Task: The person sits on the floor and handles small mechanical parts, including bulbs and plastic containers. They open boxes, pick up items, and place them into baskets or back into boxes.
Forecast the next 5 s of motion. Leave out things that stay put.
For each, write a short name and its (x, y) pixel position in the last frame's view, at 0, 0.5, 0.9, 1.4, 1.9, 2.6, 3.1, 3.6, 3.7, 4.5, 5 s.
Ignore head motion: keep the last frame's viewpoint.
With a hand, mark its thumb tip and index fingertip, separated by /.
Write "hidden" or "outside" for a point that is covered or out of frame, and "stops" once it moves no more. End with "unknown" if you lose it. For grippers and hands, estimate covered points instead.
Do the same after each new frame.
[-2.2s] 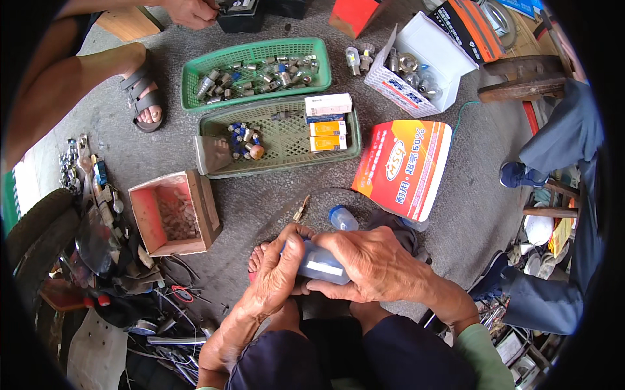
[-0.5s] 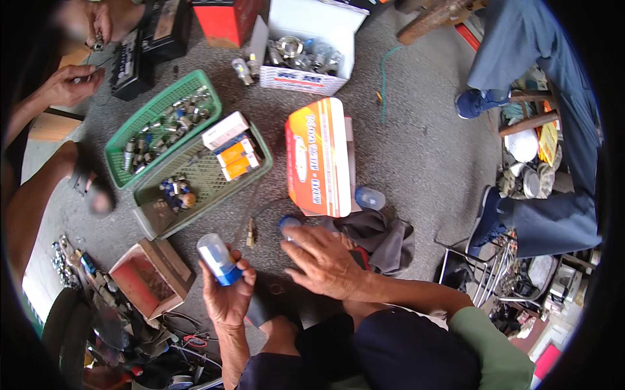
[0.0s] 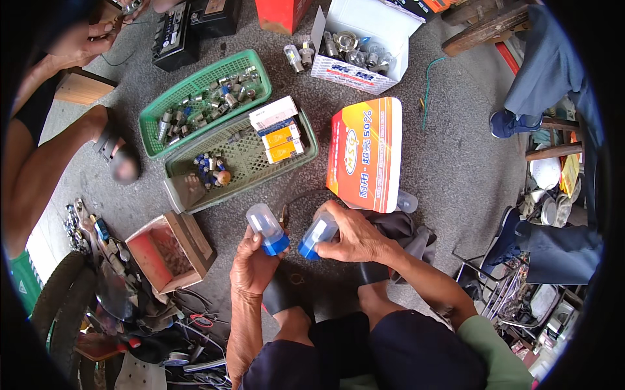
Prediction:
clear bulb container with blue cap: (267, 229) (276, 240) (295, 261) (250, 240) (254, 232) (224, 202) (194, 163) (215, 160) (218, 159) (215, 169) (215, 169)
clear bulb container with blue cap: (318, 236) (303, 244) (320, 271) (275, 242) (280, 234) (259, 197) (218, 158) (226, 148) (229, 149) (233, 158) (233, 158)
clear bulb container with blue cap: (406, 202) (406, 202) (406, 202) (406, 202) (392, 198) (439, 163) (248, 144) (245, 147) (247, 148) (254, 150) (254, 150)
left hand: (255, 235)/(268, 214) (285, 262)/(291, 237) (315, 288)/(311, 254) (265, 263)/(265, 230) (268, 251)/(266, 220) (250, 223)/(239, 183) (225, 172)/(208, 151) (246, 161)/(219, 149) (246, 160)/(215, 148) (238, 198)/(209, 183) (282, 330)/(292, 318)
right hand: (319, 246)/(322, 216) (297, 257)/(297, 219) (285, 255)/(275, 237) (379, 234)/(389, 242) (387, 207)/(398, 194) (458, 108)/(439, 125) (232, 142)/(255, 122) (254, 151)/(251, 140) (252, 154)/(250, 142) (254, 190)/(257, 151) (399, 331)/(387, 324)

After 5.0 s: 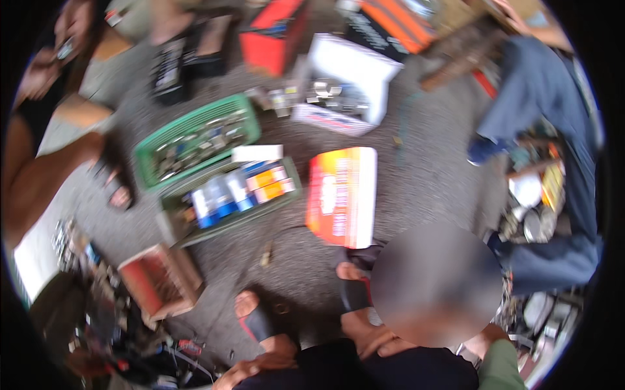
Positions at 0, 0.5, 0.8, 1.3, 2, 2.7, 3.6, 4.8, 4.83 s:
slim blue-capped tube with yellow bulb: hidden (360, 202) (360, 202) (360, 202) (331, 225) (360, 207) (291, 227) (275, 209) (275, 209)
red bulb blister packet: hidden hidden hidden (338, 205) hidden hidden hidden (353, 214) (353, 213)
left hand: (269, 355)/(277, 345) (324, 269)/(297, 228) (310, 211)/(300, 193) (286, 178)/(291, 186) (291, 184)/(294, 193) (297, 201)/(288, 220) (301, 222)/(287, 227) (299, 201)/(278, 222) (299, 201)/(278, 222)
right hand: (379, 352)/(368, 347) (357, 208)/(361, 180) (365, 175)/(365, 171) (375, 188)/(368, 192) (345, 228)/(347, 223) (370, 196)/(356, 204) (326, 222)/(327, 217) (355, 237)/(363, 235) (357, 234)/(365, 232)

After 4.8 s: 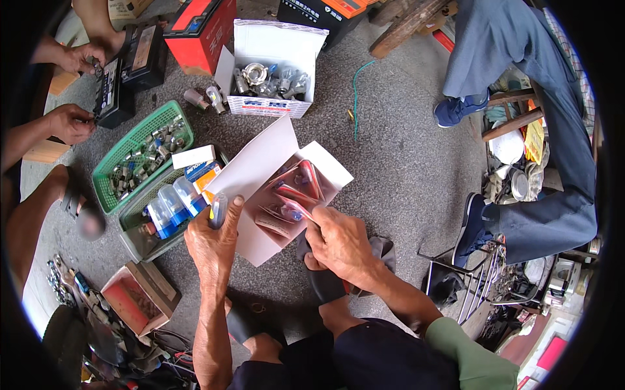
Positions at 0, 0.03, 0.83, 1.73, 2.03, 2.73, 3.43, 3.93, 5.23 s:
orange and white cardboard box: (281, 198) (281, 198) (284, 196) (276, 197) (277, 197) (282, 197) (283, 199) (287, 199) (294, 201)
slim blue-capped tube with yellow bulb: (218, 211) (218, 210) (223, 213) (223, 215) (219, 217) (222, 215) (221, 217) (223, 216) (232, 213)
red bulb blister packet: (298, 202) (298, 202) (284, 213) stops
red bulb blister packet: (310, 178) (310, 178) (310, 178) (295, 178) (291, 178) (304, 178) (307, 182) (315, 187) (303, 184)
left hand: (239, 198)/(228, 222) (239, 198)/(228, 222) (246, 203)/(230, 215) (246, 204)/(234, 222) (240, 201)/(235, 218) (244, 200)/(233, 212) (245, 202)/(234, 213) (246, 203)/(235, 213) (254, 203)/(237, 207)
right hand: (308, 225)/(316, 223) (310, 222)/(318, 219) (292, 231)/(304, 229) (290, 182)/(295, 176) (300, 184)/(300, 178) (311, 188)/(312, 185) (318, 181)/(328, 182) (319, 193)/(325, 182) (314, 196)/(319, 195)

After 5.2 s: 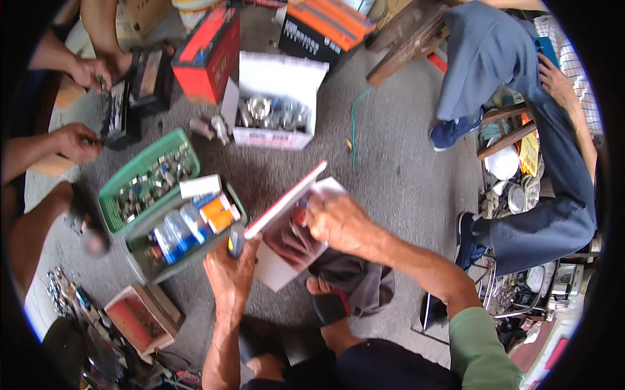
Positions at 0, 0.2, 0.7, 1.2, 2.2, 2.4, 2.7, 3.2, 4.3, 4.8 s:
left hand: (258, 233)/(241, 235) (255, 235)/(243, 248) (250, 234)/(240, 242) (255, 234)/(239, 238) (262, 236)/(247, 242) (259, 234)/(248, 246) (250, 229)/(239, 235) (252, 225)/(244, 239) (258, 230)/(251, 245) (258, 229)/(250, 241)
right hand: (314, 225)/(319, 224) (308, 222)/(309, 215) (310, 231)/(315, 228) (325, 225)/(331, 223) (280, 115)/(281, 106) (276, 109)/(278, 107) (295, 94)/(290, 96) (312, 223)/(316, 221) (274, 109)/(276, 105) (274, 112)/(272, 106)

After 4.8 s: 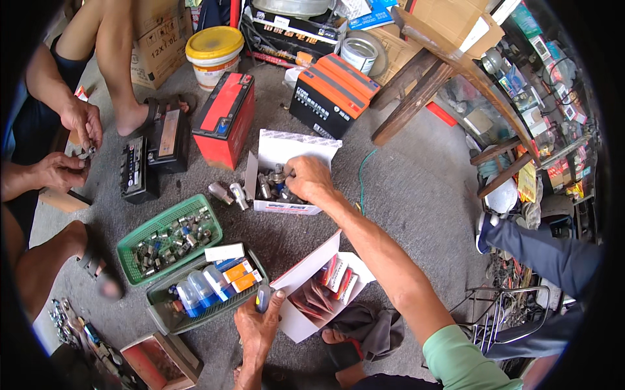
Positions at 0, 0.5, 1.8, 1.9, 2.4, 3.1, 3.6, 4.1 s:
blue halogen bulb with metal flange: (278, 176) (279, 175) (260, 182) (248, 211) (383, 141) (290, 185) (278, 186) (285, 182)
right hand: (289, 179)/(287, 173) (283, 181)/(289, 175) (275, 184)/(280, 184) (263, 210)/(270, 210) (401, 145)/(379, 117) (278, 171)/(285, 175) (281, 194)/(291, 188) (304, 189)/(317, 184)

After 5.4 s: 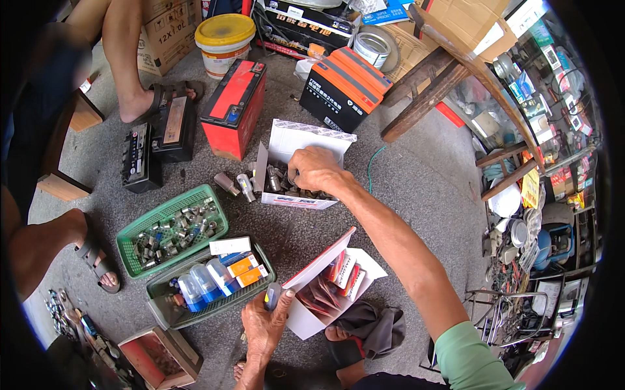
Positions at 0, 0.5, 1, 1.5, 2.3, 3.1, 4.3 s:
orange and white cardboard box: (330, 284) (330, 284) (326, 280) (325, 276) (321, 280) stops
slim blue-capped tube with yellow bulb: (272, 296) (273, 296) (265, 287) (262, 280) (264, 282) (267, 286) (266, 287)
blue halogen bulb with metal flange: (293, 177) (299, 174) (303, 162) (307, 172) (338, 256) (324, 288) (328, 275)
left hand: (292, 289)/(281, 299) (293, 290)/(280, 298) (283, 285)/(277, 290) (279, 273)/(276, 290) (281, 277)/(276, 289) (283, 281)/(277, 291) (284, 282)/(278, 289)
right hand: (303, 179)/(297, 179) (310, 176)/(301, 176) (315, 167)/(302, 166) (323, 175)/(308, 169) (361, 267)/(356, 261) (324, 310)/(322, 301) (342, 272)/(337, 272)

